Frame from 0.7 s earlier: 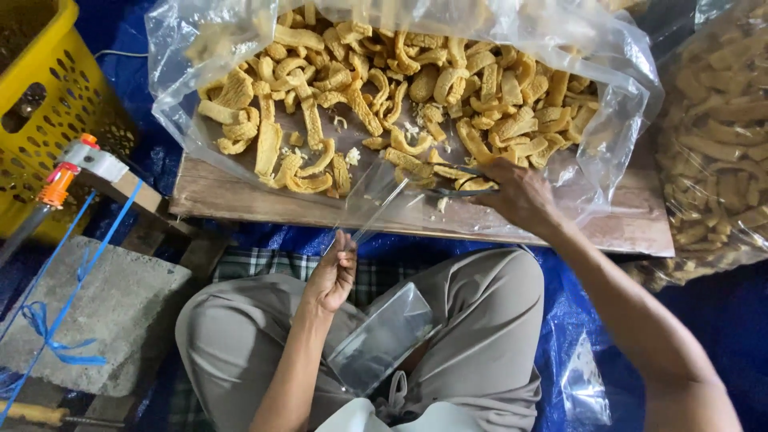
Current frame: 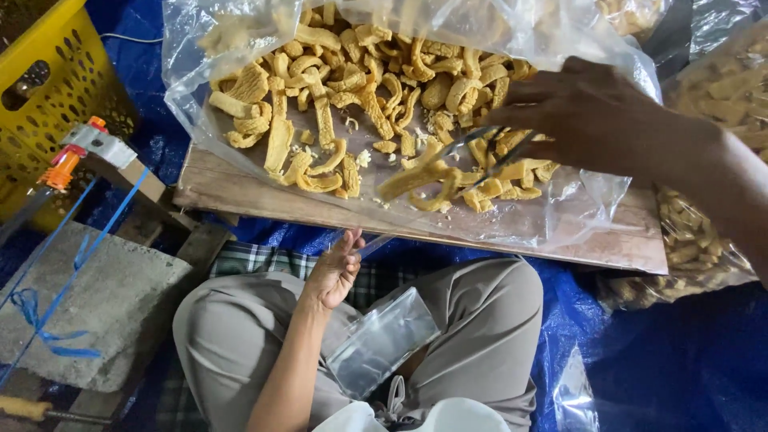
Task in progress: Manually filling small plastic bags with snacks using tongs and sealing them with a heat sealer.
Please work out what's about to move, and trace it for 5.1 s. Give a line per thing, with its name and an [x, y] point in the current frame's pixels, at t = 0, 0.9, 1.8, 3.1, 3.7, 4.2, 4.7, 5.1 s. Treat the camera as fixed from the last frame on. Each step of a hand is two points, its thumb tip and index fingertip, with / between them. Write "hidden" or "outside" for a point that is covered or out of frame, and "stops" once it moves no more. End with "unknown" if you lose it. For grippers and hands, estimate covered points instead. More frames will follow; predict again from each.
metal tongs: [478, 160] [469, 133] [471, 129] [422, 218] [451, 210] [409, 181] stops
small clear plastic bag: [373, 240] [372, 227] [364, 220] [370, 274] [361, 276] [383, 280] [424, 300] [436, 296]
bunch of yellow snack strips: [419, 182] [378, 222] [362, 220] [361, 294] [364, 301] [388, 305] [423, 322] [436, 311]
curved yellow snack strip: hidden [421, 146] [426, 139] [381, 245] [356, 258] [369, 262] [403, 282] [394, 277]
left hand: [345, 238]/[357, 235] [335, 241]/[348, 236] [340, 241]/[345, 236] [356, 326]/[375, 252] [380, 319]/[363, 249] [397, 298]/[380, 252] [419, 286]/[418, 260] [426, 263]/[436, 256]
right hand: [529, 156]/[488, 115] [496, 138]/[481, 105] [527, 112]/[503, 103] [488, 184]/[446, 189] [452, 228]/[473, 190] [414, 191]/[445, 170] [439, 269]/[431, 261] [444, 271]/[439, 272]

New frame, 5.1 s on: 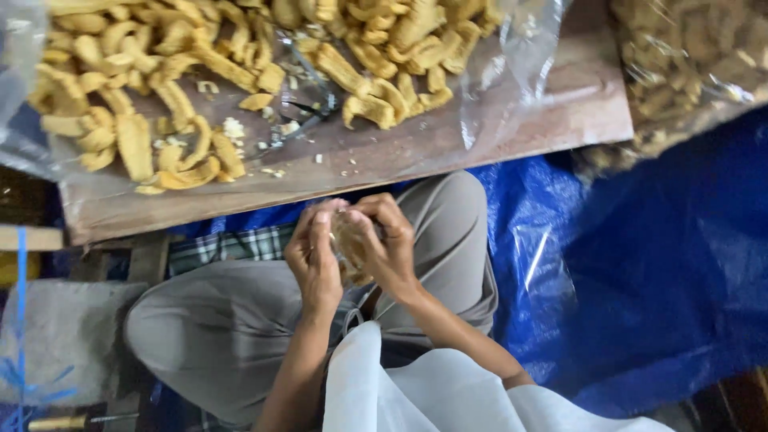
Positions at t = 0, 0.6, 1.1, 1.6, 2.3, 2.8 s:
small clear plastic bag: [348, 246] [297, 248] [120, 288] outside [5, 413] outside
bunch of yellow snack strips: [352, 262] [306, 269] [132, 295] [30, 420] [37, 412] [17, 397]
curved yellow snack strip: [316, 227] [282, 225] [111, 287] outside outside outside
left hand: [323, 214]/[339, 200] [245, 211]/[257, 198] [89, 305]/[65, 289] outside outside outside
right hand: [352, 214]/[350, 216] [308, 185]/[307, 199] [144, 254]/[128, 238] outside outside outside

